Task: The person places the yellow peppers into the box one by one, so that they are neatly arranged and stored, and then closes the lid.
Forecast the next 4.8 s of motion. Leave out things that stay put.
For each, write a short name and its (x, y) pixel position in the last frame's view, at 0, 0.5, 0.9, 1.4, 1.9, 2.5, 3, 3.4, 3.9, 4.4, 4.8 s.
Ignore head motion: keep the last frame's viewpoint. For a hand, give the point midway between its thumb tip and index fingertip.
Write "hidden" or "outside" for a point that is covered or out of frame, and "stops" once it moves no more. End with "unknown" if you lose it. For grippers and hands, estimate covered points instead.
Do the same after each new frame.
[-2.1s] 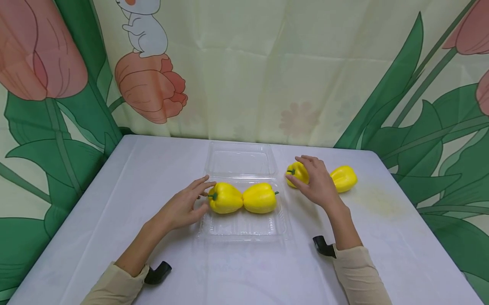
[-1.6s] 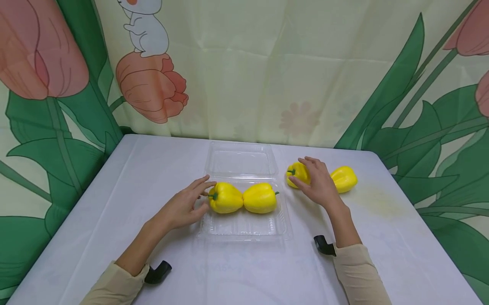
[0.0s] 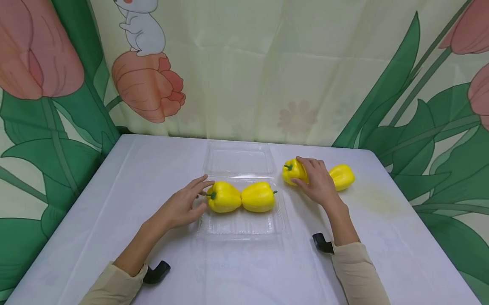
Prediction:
yellow bell pepper: (295, 172) (292, 169) (290, 169) (283, 168) (277, 171) (274, 172) (269, 174) (265, 178) (258, 182) (251, 188) (241, 194)
right hand: (298, 170) (296, 168) (294, 167) (287, 167) (282, 168) (279, 170) (274, 172) (269, 175) (262, 180) (253, 187) (244, 193)

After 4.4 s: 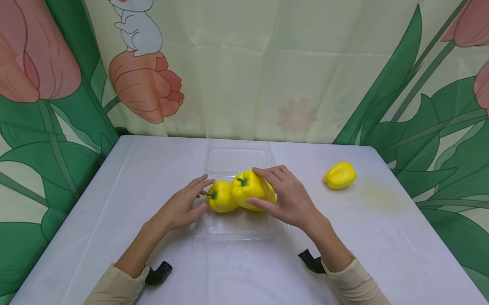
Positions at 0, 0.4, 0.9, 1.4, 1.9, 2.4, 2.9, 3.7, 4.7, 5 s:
yellow bell pepper: (251, 189) (241, 195) (234, 202) (231, 207) (229, 213) (228, 215) (227, 216) (224, 220) stops
right hand: (253, 187) (244, 194) (236, 203) (232, 208) (230, 216) (228, 216) (224, 218) (220, 225) stops

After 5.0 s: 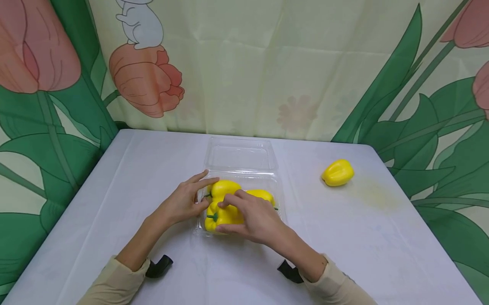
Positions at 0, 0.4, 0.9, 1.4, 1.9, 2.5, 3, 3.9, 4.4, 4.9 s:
right hand: (221, 222) (220, 221) (219, 217) (222, 213) (232, 205) (247, 203) (264, 194) (285, 185) (294, 182) (302, 178)

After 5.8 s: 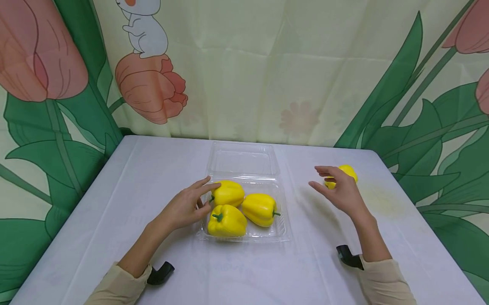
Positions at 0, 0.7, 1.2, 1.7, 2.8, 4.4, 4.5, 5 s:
yellow bell pepper: (342, 177) (342, 177) (342, 177) (342, 177) (339, 179) (335, 178) (334, 178) (330, 176)
right hand: (317, 177) (329, 174) (335, 174) (339, 175) (341, 179) (339, 177) (339, 177) (334, 175)

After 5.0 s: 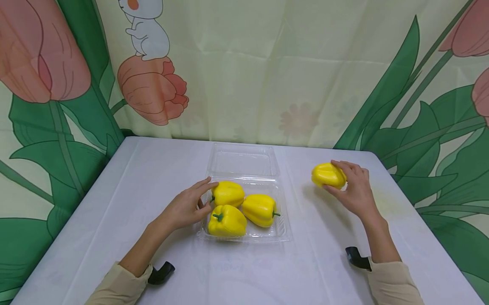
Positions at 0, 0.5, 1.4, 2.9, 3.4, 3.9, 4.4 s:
yellow bell pepper: (329, 176) (324, 176) (313, 178) (289, 189) (280, 198) (271, 208) (266, 218)
right hand: (333, 175) (328, 176) (316, 178) (292, 190) (281, 199) (272, 208) (266, 220)

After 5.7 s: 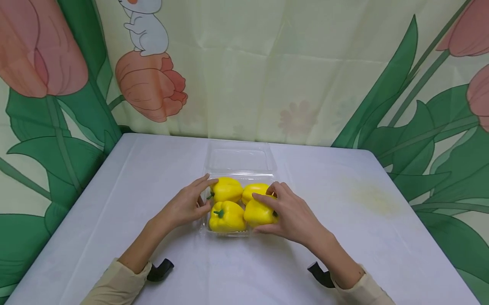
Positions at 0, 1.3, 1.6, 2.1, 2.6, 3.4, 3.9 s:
left hand: (217, 194) (215, 194) (216, 194) (214, 191) (212, 186) (212, 179) (210, 174)
right hand: (257, 215) (258, 215) (257, 215) (262, 209) (267, 202) (272, 181) (272, 172)

